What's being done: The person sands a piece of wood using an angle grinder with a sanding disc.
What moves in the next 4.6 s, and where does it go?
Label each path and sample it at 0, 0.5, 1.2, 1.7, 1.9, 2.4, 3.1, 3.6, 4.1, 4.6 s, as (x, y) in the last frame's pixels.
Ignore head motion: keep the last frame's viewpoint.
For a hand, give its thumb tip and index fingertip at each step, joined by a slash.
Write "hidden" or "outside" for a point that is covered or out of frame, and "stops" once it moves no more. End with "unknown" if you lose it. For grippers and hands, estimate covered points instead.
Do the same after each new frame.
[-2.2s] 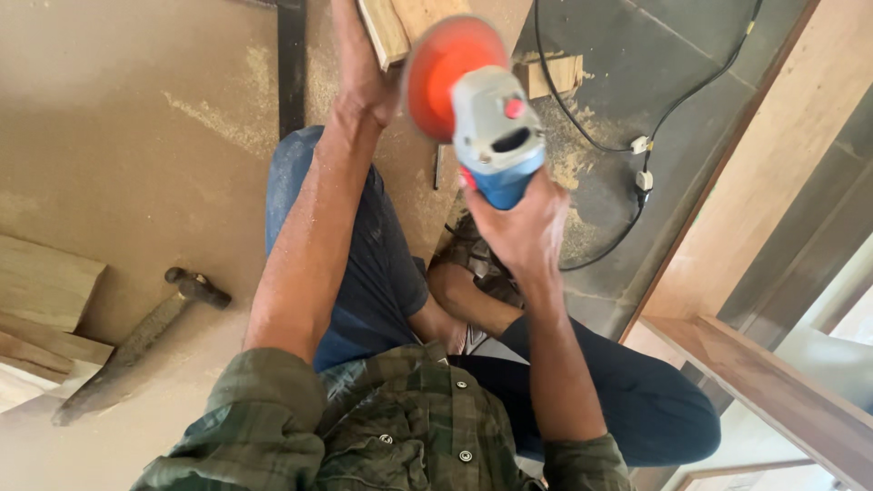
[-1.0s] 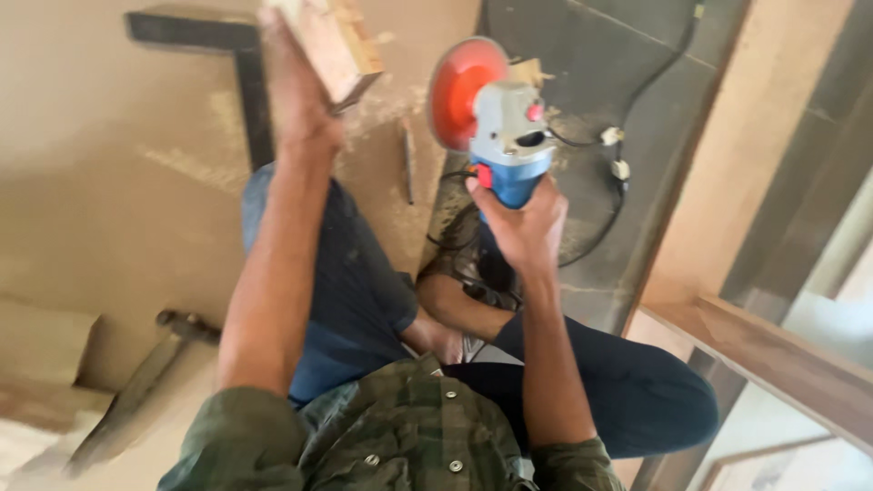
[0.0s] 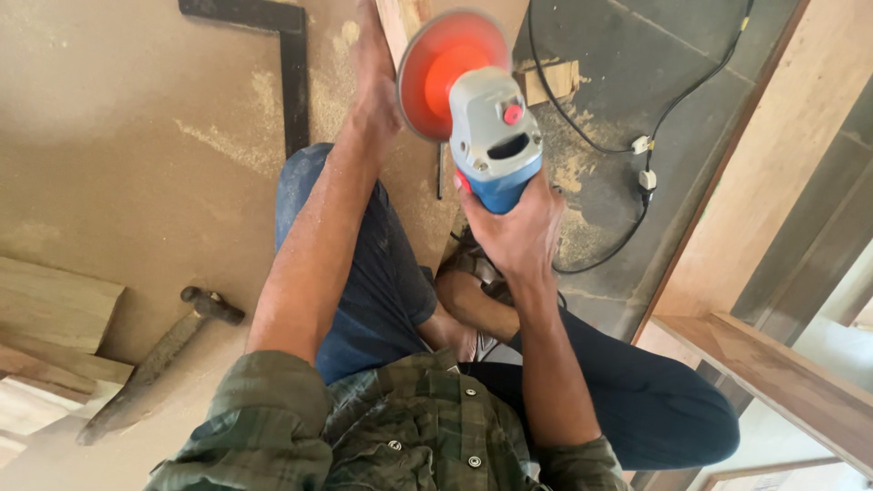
blue angle grinder with orange sanding disc: (491, 142) (501, 145) (494, 146) (528, 145) (482, 142) (512, 147) (510, 150) (559, 145) (534, 156) (465, 143)
pale wooden plank with small dark notch: (400, 20) (393, 30) (393, 32) (401, 36) (388, 24) (399, 38) (407, 37) (397, 33) (412, 33) (366, 35)
left hand: outside/(410, 11) (367, 0)/(405, 9) outside/(403, 8) (365, 1)/(393, 9) outside/(406, 10) outside/(399, 11) outside/(398, 10) outside/(416, 4) outside (346, 3)/outside
right hand: (463, 179)/(498, 153) (469, 181)/(506, 152) (466, 186)/(506, 152) (486, 179)/(525, 151) (459, 184)/(501, 149) (474, 181)/(511, 152) (473, 180)/(510, 153) (512, 175)/(550, 152) (492, 189)/(530, 161) (447, 188)/(489, 145)

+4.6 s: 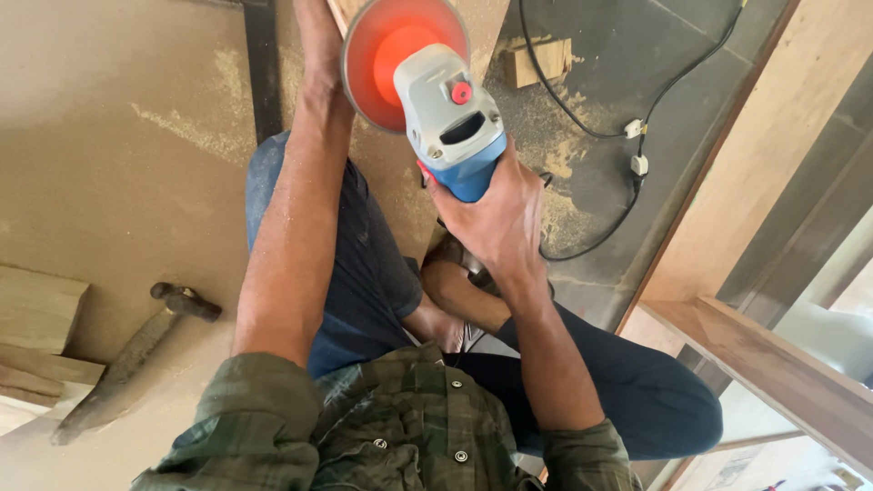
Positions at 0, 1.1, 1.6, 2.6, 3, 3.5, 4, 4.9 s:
blue angle grinder with orange sanding disc: (450, 125) (593, 144) (566, 151) (597, 127) (619, 139) (598, 137) (514, 125) (444, 107)
pale wooden plank with small dark notch: (346, 11) outside hidden hidden hidden hidden hidden hidden
wooden plank with dark streaks and cracked edge: (25, 393) (25, 393) (25, 393) outside (330, 19) outside (389, 44) (402, 25)
black metal try square: (261, 44) (261, 44) (261, 44) (261, 44) outside outside stops
left hand: outside (251, 63)/(235, 9) outside (8, 370)/outside (212, 114)/(202, 74) (296, 67)/(249, 22) (254, 94)/(279, 56) (255, 72)/(268, 47)
right hand: (432, 173)/(476, 128) (574, 145)/(573, 144) (539, 150)/(550, 134) (563, 137)/(574, 131) (585, 150)/(596, 140) (564, 147)/(577, 138) (485, 174)/(503, 144) (443, 168)/(467, 120)

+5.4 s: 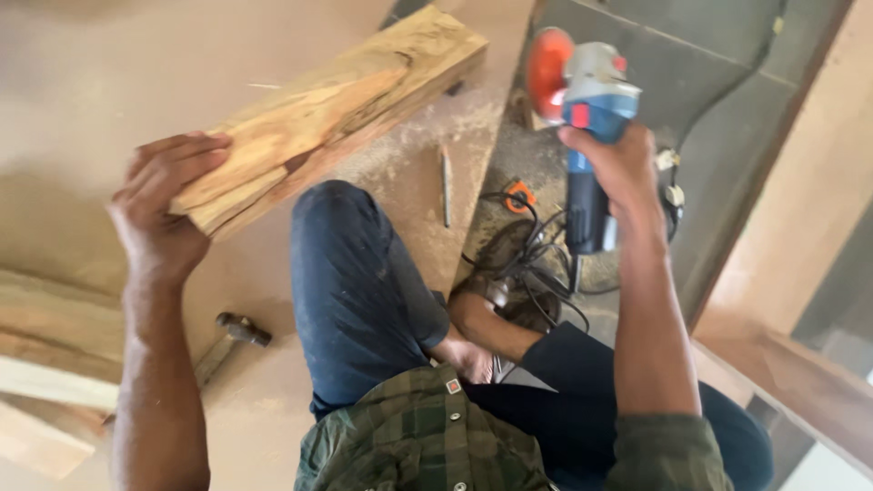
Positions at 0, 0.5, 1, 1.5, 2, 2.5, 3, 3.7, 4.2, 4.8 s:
blue angle grinder with orange sanding disc: (595, 109) (503, 128) (558, 98) (443, 136) (358, 164) (562, 37) (461, 72) (195, 217) (427, 35) (429, 87)
wooden plank with dark streaks and cracked edge: (334, 116) (283, 144) (199, 187) (293, 84) (296, 77) (294, 115) (212, 120) (272, 120) (237, 154) (239, 117)
left hand: (232, 173)/(223, 154) (210, 202)/(202, 181) (104, 271)/(85, 271) (235, 157)/(222, 138) (226, 152)/(212, 137) (181, 196)/(175, 190) (176, 243)/(132, 211) (192, 256)/(154, 221) (175, 271)/(135, 236) (108, 191)/(116, 180)
right hand: (564, 133)/(576, 119) (476, 178)/(493, 141) (522, 146)/(538, 112) (434, 203)/(456, 149) (375, 228)/(400, 172) (535, 72)/(551, 59) (441, 136)/(468, 84) (234, 269)/(269, 203) (419, 93)/(441, 56) (417, 154)/(439, 114)

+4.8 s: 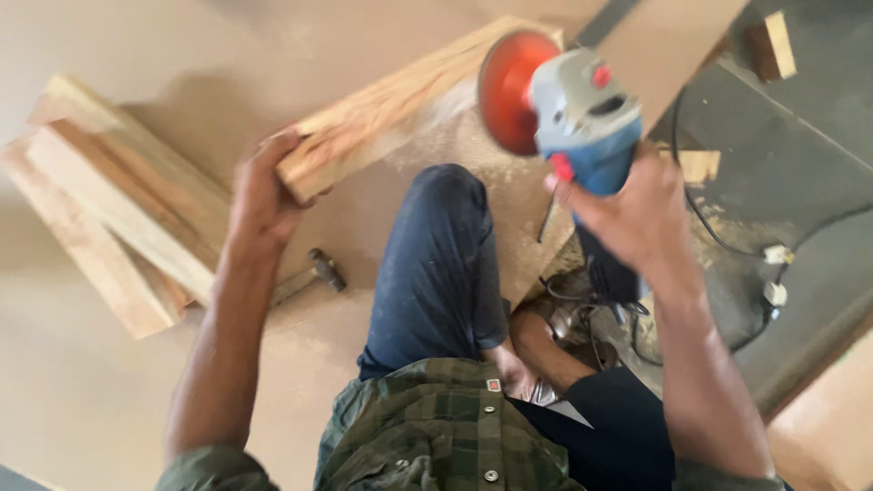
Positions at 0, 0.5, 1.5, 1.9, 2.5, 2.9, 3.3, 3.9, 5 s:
blue angle grinder with orange sanding disc: (589, 130) (408, 191) (680, 93) (643, 96) (496, 143) (409, 138) (389, 141) (653, 56) (657, 150)
wooden plank with dark streaks and cracked edge: (409, 106) (445, 86) (413, 119) (413, 81) (391, 112) (424, 73) (440, 64) (385, 143) (427, 118)
left hand: (293, 133)/(298, 126) (309, 133)/(319, 121) (290, 161)/(299, 144) (331, 178)/(306, 133) (355, 190)/(340, 159) (347, 185)/(322, 144) (355, 188)/(332, 152) (320, 228)/(302, 198) (352, 164)/(326, 150)
right hand: (557, 184)/(587, 155) (410, 241)/(449, 198) (643, 129)/(665, 116) (604, 143)/(631, 122) (480, 197)/(509, 148) (416, 197)/(445, 146) (398, 193)/(442, 148) (623, 106)/(651, 83) (616, 178)/(638, 153)

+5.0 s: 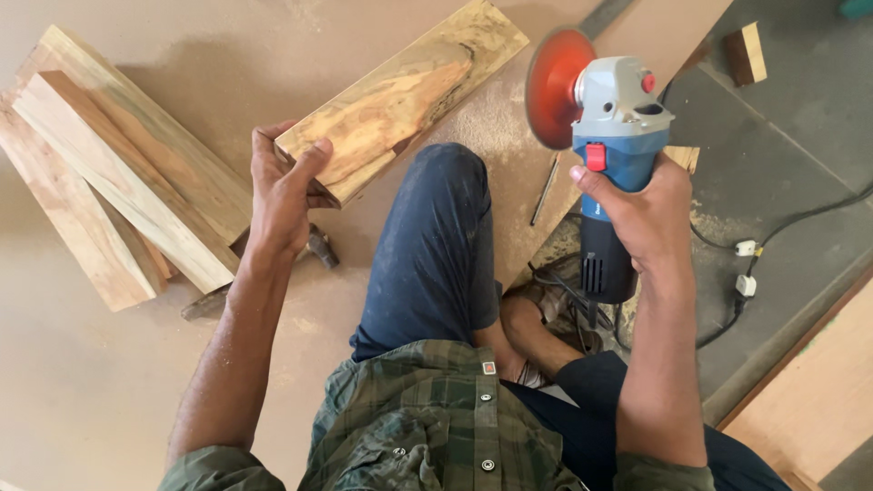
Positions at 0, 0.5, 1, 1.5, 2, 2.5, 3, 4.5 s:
blue angle grinder with orange sanding disc: (618, 147) (668, 168) (734, 191) (721, 191) (736, 205) (791, 219) (752, 215) (607, 177)
wooden plank with dark streaks and cracked edge: (402, 102) (473, 89) (453, 63) (386, 57) (369, 75) (460, 2) (463, 12) (515, 103)
left hand: (324, 140)/(298, 126) (423, 158)/(434, 158) (416, 145)/(444, 147) (330, 150)/(353, 147) (468, 24)/outside (480, 104)/(532, 44) (525, 70)/(439, 33) (473, 70)/(525, 67)
right hand: (579, 172)/(601, 150) (626, 185)/(648, 168) (686, 204)/(704, 194) (675, 204)/(696, 189) (691, 221)/(712, 208) (735, 231)/(756, 222) (704, 226)/(724, 218) (572, 215)/(618, 197)

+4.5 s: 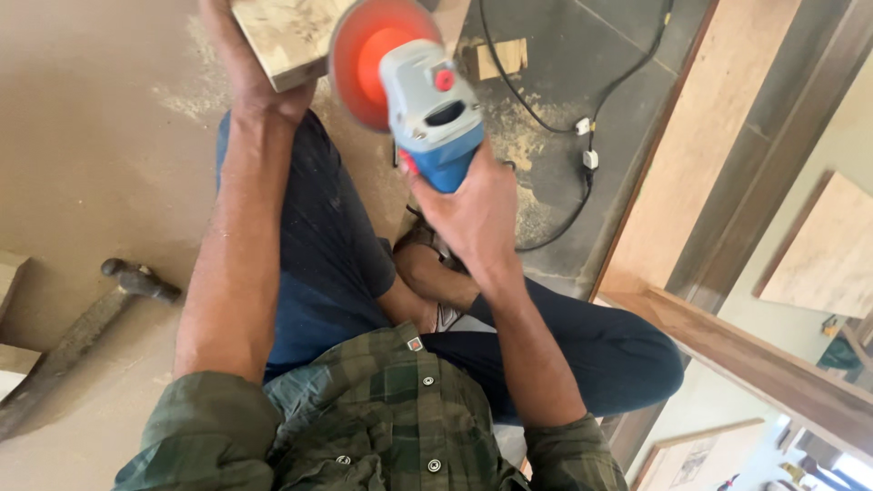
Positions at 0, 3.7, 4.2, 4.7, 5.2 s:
blue angle grinder with orange sanding disc: (430, 112) (439, 129) (366, 132) (501, 133) (441, 122)
wooden plank with dark streaks and cracked edge: (293, 30) hidden hidden (315, 48) (301, 57)
right hand: (407, 165)/(447, 130) (406, 177)/(443, 140) (358, 185)/(400, 137) (461, 165)/(494, 143) (405, 172)/(444, 130)

